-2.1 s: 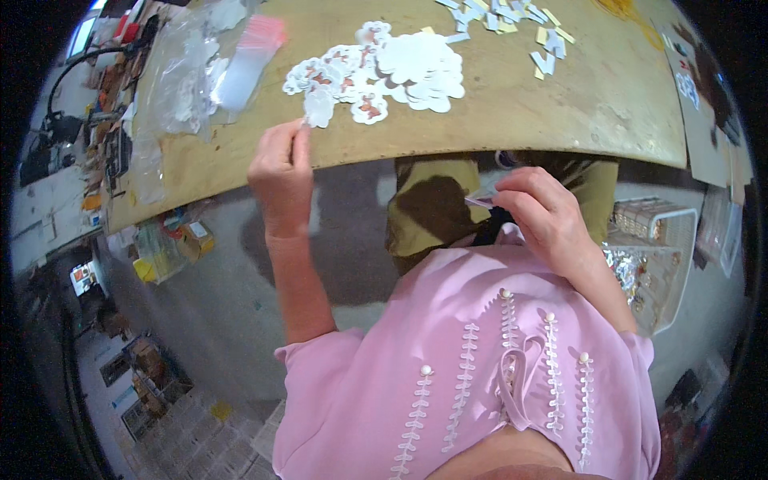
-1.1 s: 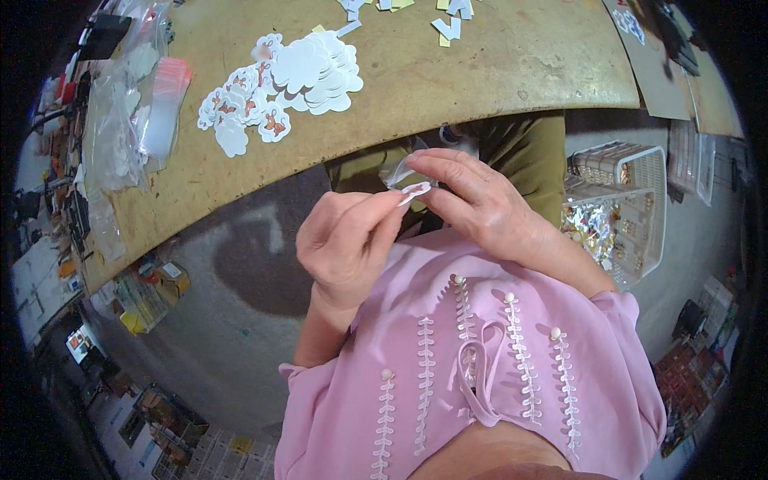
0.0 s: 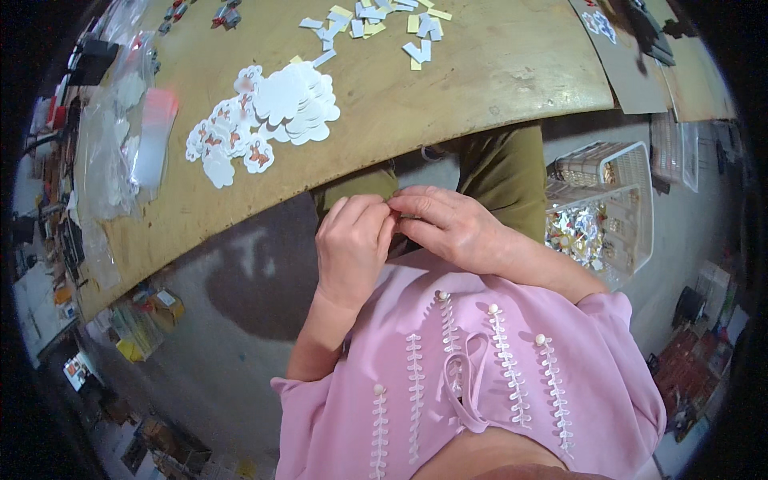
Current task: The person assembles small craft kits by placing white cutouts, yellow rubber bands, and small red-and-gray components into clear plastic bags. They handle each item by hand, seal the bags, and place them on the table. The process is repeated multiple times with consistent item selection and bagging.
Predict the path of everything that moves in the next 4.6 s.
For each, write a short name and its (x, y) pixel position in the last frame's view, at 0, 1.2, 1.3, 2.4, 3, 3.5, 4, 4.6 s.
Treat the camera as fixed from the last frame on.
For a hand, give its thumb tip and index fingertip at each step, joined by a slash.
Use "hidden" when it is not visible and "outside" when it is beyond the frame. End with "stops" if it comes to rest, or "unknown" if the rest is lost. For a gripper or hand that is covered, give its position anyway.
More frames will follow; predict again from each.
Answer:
small clear zip bag: (395, 211) (441, 179) (441, 180) (424, 187) (437, 153) (441, 163) (450, 158) (448, 161)
small white-and-yellow adhesive strips: (416, 52) (419, 68) (426, 73) hidden hidden hidden hidden hidden
gray component with red tip: (226, 17) (226, 17) (226, 17) (226, 17) (431, 116) (453, 148) (470, 145) (461, 149)
small red pins: hidden hidden hidden hidden hidden hidden outside (454, 159)
left hand: (387, 216)/(384, 210) (409, 83)/(401, 71) (412, 87)/(403, 76) (244, 32)/(235, 22) (410, 127)/(416, 99) (429, 146)/(433, 127) outside (419, 153)/(449, 125)
right hand: (417, 240)/(407, 222) (466, 204)/(463, 187) (467, 203)/(465, 186) (452, 207)/(445, 195) (459, 179)/(448, 157) (464, 189)/(457, 171) stops

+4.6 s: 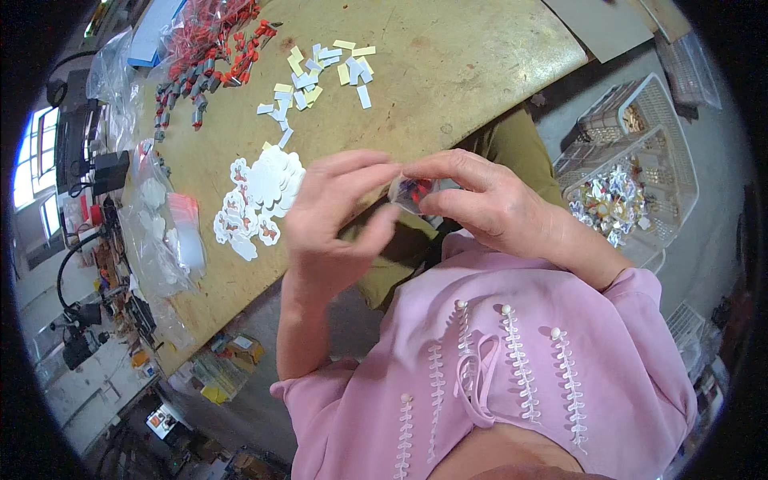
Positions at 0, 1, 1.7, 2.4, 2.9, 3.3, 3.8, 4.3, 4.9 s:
small clear zip bag: (414, 197) (469, 163) (469, 167) (461, 172) (461, 180) (458, 181) (457, 190) (441, 220) (411, 225)
bunch of yellow rubber bands: hidden (354, 5) (398, 39) (398, 37) (409, 36) (405, 47) (366, 34) (451, 177) (417, 220)
left hand: (384, 200)/(392, 172) (359, 16)/(347, 12) outside (374, 48)/(361, 44) (408, 51)/(398, 42) (400, 62)/(393, 56) (360, 32)/(356, 26) (420, 194)/(421, 176) (405, 254)/(410, 237)
right hand: (441, 214)/(427, 200) (499, 177)/(491, 168) (496, 184)/(489, 170) (489, 182)/(482, 170) (486, 190)/(481, 180) (485, 193)/(478, 183) (491, 201)/(481, 191) (447, 213)/(433, 203) (439, 247)/(421, 233)

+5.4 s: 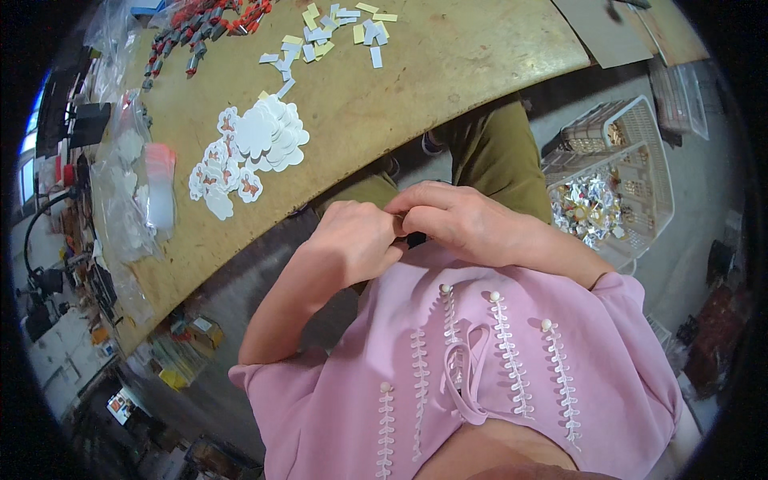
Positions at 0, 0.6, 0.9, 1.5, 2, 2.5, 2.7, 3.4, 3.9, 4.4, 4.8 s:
small clear zip bag: (400, 223) (403, 189) (412, 193) (413, 188) (409, 188) (414, 189) (427, 188) hidden hidden hidden hidden
small clear zip bag: hidden hidden hidden hidden hidden hidden hidden (151, 172) (165, 179) (201, 190) (362, 187)
left hand: (391, 250)/(380, 240) (384, 207)/(370, 170) (395, 191)/(395, 183) (395, 183)/(390, 180) (408, 181)/(400, 177) (409, 181)/(404, 176) (412, 184)/(407, 179) (170, 179)/(148, 177) (168, 197)/(167, 202) (213, 207)/(204, 187) (361, 209)/(360, 180)
right hand: (426, 237)/(404, 225) (429, 194)/(418, 191) (425, 186)/(422, 180) (437, 154)/(430, 151) (428, 168)/(422, 165) (429, 172)/(422, 167) (426, 174)/(424, 171) (593, 163)/(597, 168) (550, 143)/(551, 143) (385, 210)/(392, 217) (389, 193)/(386, 208)

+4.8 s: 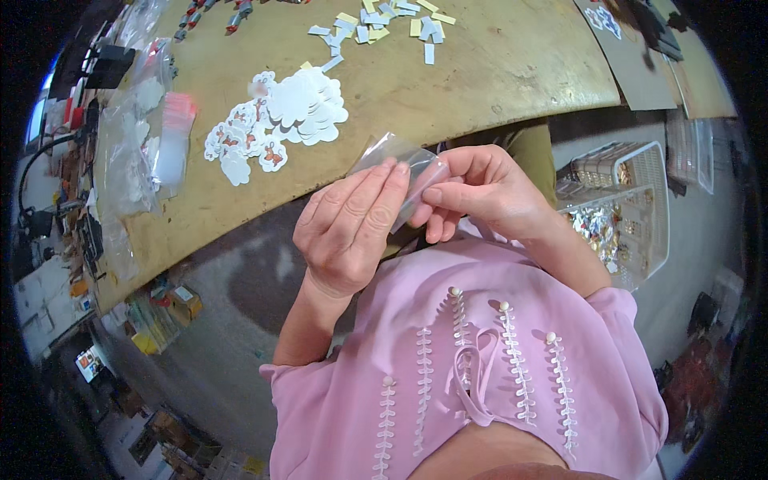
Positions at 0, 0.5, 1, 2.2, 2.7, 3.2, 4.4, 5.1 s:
small clear zip bag: (398, 175) (413, 155) (410, 174) (427, 220) (415, 219) (418, 207) (420, 196) (400, 215)
large white cutout: hidden hidden hidden hidden hidden (297, 97) (415, 194) hidden
left hand: (389, 197)/(396, 168) (417, 197)/(409, 186) (403, 185)/(401, 184) (423, 240)/(414, 239) (306, 134)/(298, 118) (288, 106)/(287, 101) (395, 217)/(398, 203) (240, 176)/(234, 172)
right hand: (423, 185)/(416, 201) (423, 177)/(428, 193) (420, 189)/(440, 204) (433, 213)/(429, 195) (455, 226)/(436, 218) (452, 217)/(437, 207) (431, 224)/(411, 208) (437, 223)/(420, 213)

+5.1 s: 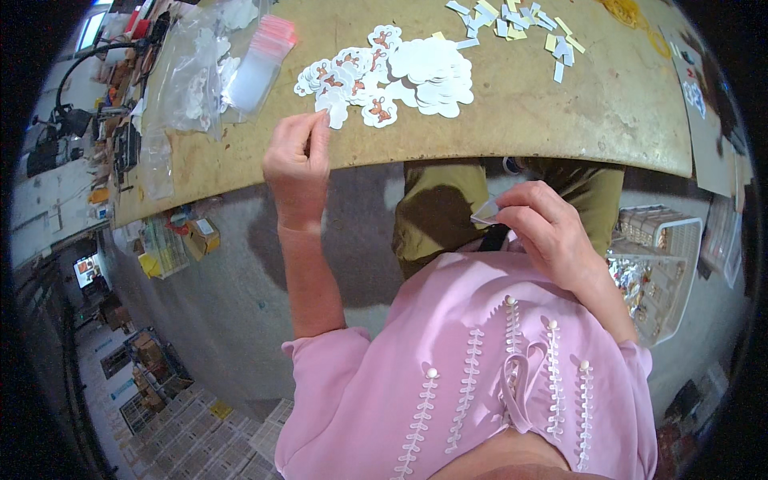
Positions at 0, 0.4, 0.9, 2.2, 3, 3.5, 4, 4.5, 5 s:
small clear zip bag: (487, 212) (489, 213) (495, 196) (506, 201) (527, 193) (546, 193) (534, 187) (538, 191) (550, 179)
white cutout with orange cartoon print: (328, 108) (319, 113) (429, 184) hidden hidden hidden hidden hidden hidden
small white-and-yellow adhesive strips: (560, 48) (560, 48) (560, 48) (560, 48) (525, 42) (568, 178) hidden hidden hidden
gray component with red tip: hidden hidden hidden outside outside outside outside outside (566, 174)
left hand: (326, 122)/(321, 117) (312, 116)/(311, 116) (414, 206)/(422, 167) (512, 173)/(518, 167) (514, 45)/(506, 35) (541, 175)/(558, 164) (519, 197)/(532, 182) outside (529, 170)/(559, 158)
right hand: (516, 231)/(507, 217) (516, 234)/(509, 220) (513, 231)/(514, 211) (517, 230)/(519, 214) (530, 226)/(533, 209) (552, 210)/(556, 190) (543, 219)/(544, 203) (552, 217)/(553, 200) (549, 207)/(555, 187)

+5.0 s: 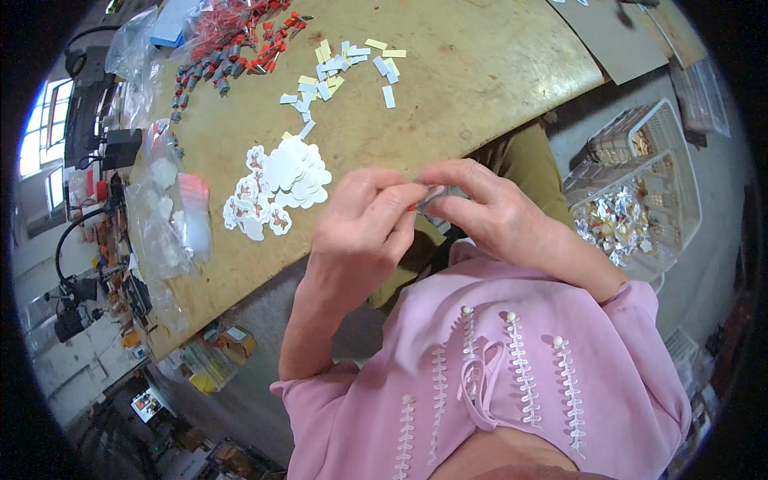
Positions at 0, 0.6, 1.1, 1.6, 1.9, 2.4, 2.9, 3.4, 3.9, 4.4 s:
small clear zip bag: (432, 199) (445, 202) (441, 176) (455, 188) (472, 185) (469, 184) (460, 192) (455, 193) (462, 186) (467, 183)
gray component with red tip: (422, 199) (452, 189) (457, 170) hidden hidden hidden hidden hidden hidden hidden
small red pins: hidden (274, 44) (411, 149) (460, 189) hidden hidden hidden hidden hidden hidden
bunch of yellow rubber bands: hidden hidden hidden outside outside outside (447, 66) (443, 89) (431, 61) outside
left hand: (403, 207)/(415, 185) (265, 55)/(262, 49) (382, 142)/(382, 123) (408, 30)/(412, 19) outside outside (411, 52)/(424, 55) (406, 72)/(417, 77) (412, 51)/(421, 35) outside
right hand: (446, 224)/(440, 204) (473, 219)/(462, 204) (468, 196)/(456, 184) (478, 208)/(471, 196) (491, 208)/(486, 193) (491, 212)/(486, 193) (485, 215)/(477, 204) (479, 222)/(471, 204) (483, 216)/(478, 194) (491, 203)/(485, 190)

